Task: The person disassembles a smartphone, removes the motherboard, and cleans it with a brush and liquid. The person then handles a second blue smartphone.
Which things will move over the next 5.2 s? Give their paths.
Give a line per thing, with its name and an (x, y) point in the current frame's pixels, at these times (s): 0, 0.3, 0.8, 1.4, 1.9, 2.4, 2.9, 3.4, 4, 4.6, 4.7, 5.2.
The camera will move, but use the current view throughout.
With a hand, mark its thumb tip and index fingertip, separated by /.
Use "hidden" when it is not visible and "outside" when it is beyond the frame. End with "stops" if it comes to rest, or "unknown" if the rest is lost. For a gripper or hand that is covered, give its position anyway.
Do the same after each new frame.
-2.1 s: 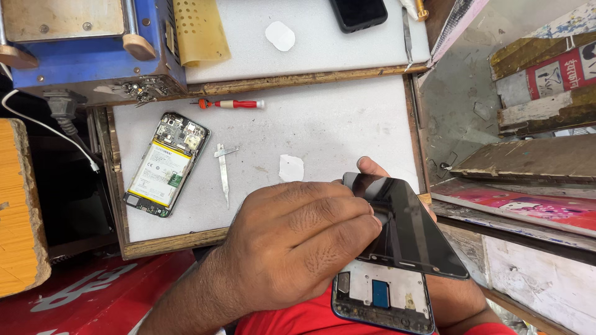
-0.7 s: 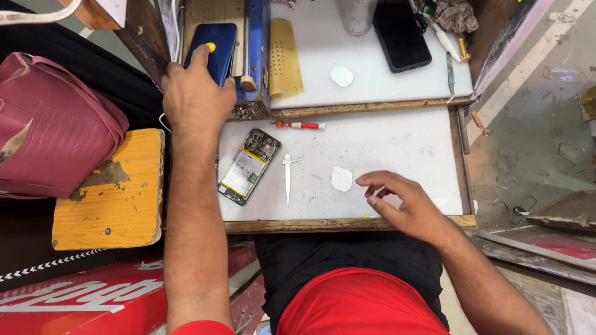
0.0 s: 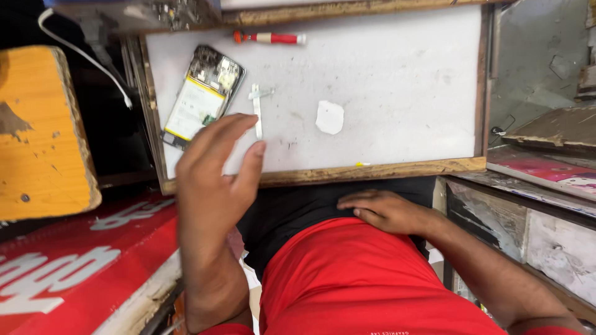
left hand: (259, 144)/(249, 123) (300, 174)/(295, 141) (308, 165)/(308, 125) (310, 141)/(303, 105) (308, 135)/(299, 101) (306, 138)/(300, 109) (308, 145)/(300, 114) (305, 168)/(294, 151) (309, 166)/(302, 153) (306, 190)/(301, 185) (296, 178)/(289, 171) (254, 74)/(235, 54)
right hand: (354, 214)/(338, 208) (343, 221)/(336, 212) (338, 196)/(330, 178) (334, 207)/(325, 192) (332, 223)/(323, 208) (333, 219)/(326, 213) (336, 219)/(326, 217) (322, 214)/(315, 196) (302, 197)/(312, 190) (284, 157)/(284, 139) (288, 150)/(288, 131) (333, 191)/(325, 178)

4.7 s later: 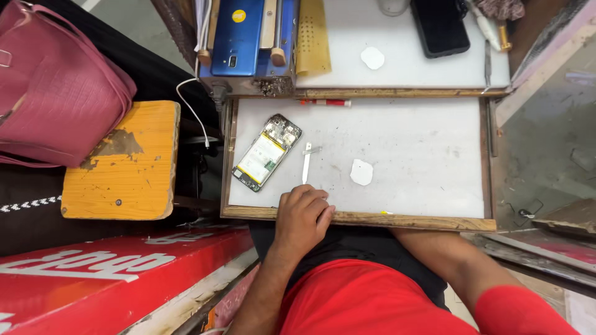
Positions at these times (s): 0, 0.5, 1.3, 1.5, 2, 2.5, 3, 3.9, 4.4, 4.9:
opened phone body with battery: (267, 153) (267, 153) (274, 143) (272, 140) (364, 145) (394, 149) (400, 154) (392, 138) stops
phone motherboard: (282, 131) (282, 131) (280, 136) (276, 132) (374, 148) (408, 162) stops
white plastic piece: (361, 172) (361, 172) (361, 163) (398, 137) (413, 132) (420, 136) stops
metal tweezers: (306, 164) (306, 164) (306, 164) (306, 164) (306, 164) (306, 164) (306, 164) (316, 143) (329, 134) (375, 103)
left hand: (330, 214)/(326, 208) (306, 141)/(295, 129) (281, 166)/(263, 132) (281, 162)/(263, 125) (356, 172)/(351, 124) (386, 171)/(390, 154) (398, 171)/(404, 163) (330, 166)/(321, 142) (323, 160)/(326, 140) (388, 156)/(400, 150)
right hand: (323, 203)/(324, 189) (359, 237)/(353, 227) (363, 166)/(359, 151) (390, 140)/(391, 125) (421, 140)/(417, 125) (430, 161)/(428, 150) (421, 171)/(422, 157) (432, 165)/(421, 153) (436, 164)/(426, 155) (425, 167)/(424, 153)

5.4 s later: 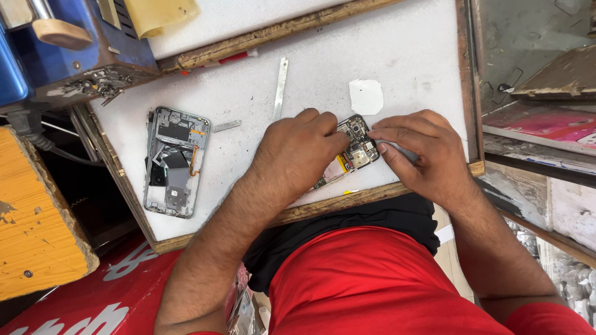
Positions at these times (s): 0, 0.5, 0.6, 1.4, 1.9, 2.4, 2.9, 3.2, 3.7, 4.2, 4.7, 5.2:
small metal blade: (226, 126) (226, 126) (226, 126) (226, 126) (226, 126) (226, 126) (226, 126) (226, 126) (241, 130) hidden hidden hidden
left hand: (327, 153)/(336, 147) (333, 152)/(343, 141) (329, 152)/(340, 139) (344, 187)/(340, 166) (349, 176)/(349, 169) (348, 180)/(344, 170) (304, 146)/(301, 139) (275, 115)/(271, 114) (242, 137)/(230, 127) (324, 144)/(337, 122) (336, 147)/(340, 126) (331, 124)/(341, 122)
right hand: (379, 147)/(373, 133) (378, 145)/(371, 134) (378, 145)/(371, 135) (410, 158)/(412, 119) (377, 177)/(374, 149) (373, 169)/(370, 147) (405, 147)/(400, 122) (402, 148)/(399, 124) (386, 154)/(383, 131) (374, 164)/(381, 131) (367, 175)/(374, 128) (367, 176)/(372, 128)

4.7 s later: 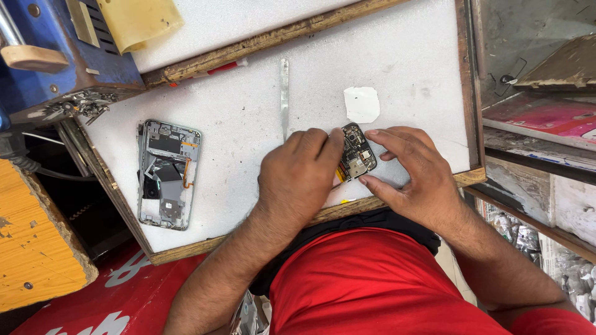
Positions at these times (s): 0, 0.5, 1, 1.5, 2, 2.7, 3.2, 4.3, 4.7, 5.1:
small metal blade: hidden hidden hidden (357, 174) (362, 175) (353, 180) (355, 176) (363, 171) (363, 175) (304, 163)
left hand: (331, 154)/(334, 132) (325, 129)/(335, 127) (322, 170)/(332, 157) (354, 192)/(359, 175) (363, 193)/(362, 184) (362, 190)/(361, 190) (364, 192)/(362, 187) (360, 193)/(362, 186) (359, 199)/(360, 188) (245, 168)/(241, 159)
right hand: (363, 180)/(370, 133) (363, 181)/(367, 133) (373, 173)/(370, 140) (399, 159)/(369, 133) (399, 169)/(371, 142) (395, 176)/(387, 144) (405, 178)/(401, 140) (403, 165)/(398, 130) (379, 161)/(377, 131) (365, 161)/(363, 127)

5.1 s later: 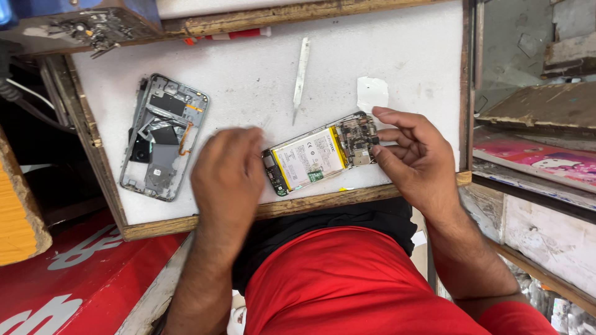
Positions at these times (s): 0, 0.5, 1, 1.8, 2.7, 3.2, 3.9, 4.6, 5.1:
phone motherboard: (359, 140) (358, 157) (351, 145) (299, 151) (185, 130) (195, 127) (190, 130) (194, 136) (193, 124)
small metal blade: (316, 148) (245, 125) stops
left hand: (261, 142)/(260, 132) (353, 172)/(350, 140) (347, 163)/(344, 158) (266, 168)/(252, 150) (138, 162)/(128, 153) (178, 156)/(166, 148) (176, 152)/(166, 147) (180, 158)/(177, 153) (161, 156)/(146, 150)
right hand: (377, 151)/(381, 117) (373, 165)/(381, 143) (363, 173)/(372, 139) (315, 159)/(309, 125) (189, 140)/(172, 111) (203, 139)/(189, 109) (200, 142)/(185, 115) (206, 146)/(189, 123) (205, 136)/(195, 107)

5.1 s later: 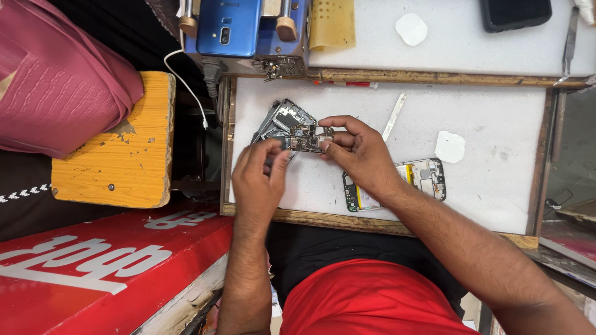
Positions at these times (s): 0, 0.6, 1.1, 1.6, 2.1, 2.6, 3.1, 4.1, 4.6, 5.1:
opened phone body with battery: (400, 181) (400, 181) (410, 184) (302, 140) (290, 144) stops
phone motherboard: (310, 139) (335, 125) (503, 162) (429, 178) (419, 201) (420, 205) (358, 153) (284, 134) (273, 137) (276, 135)
left hand: (285, 153)/(278, 146) (316, 169)/(300, 128) (392, 212)/(402, 179) (309, 167)/(295, 140) (410, 224)/(405, 174) (412, 229)/(406, 178) (359, 173)/(347, 138) (289, 147)/(273, 118) (270, 145)/(260, 125) (275, 140)/(264, 127)
right hand: (323, 145)/(321, 126) (352, 128)/(349, 103) (524, 170)/(532, 150) (454, 187)/(452, 162) (450, 215)/(440, 184) (455, 220)/(444, 188) (376, 157)/(376, 137) (294, 127)/(290, 115) (285, 137)/(287, 126) (285, 134)/(289, 125)

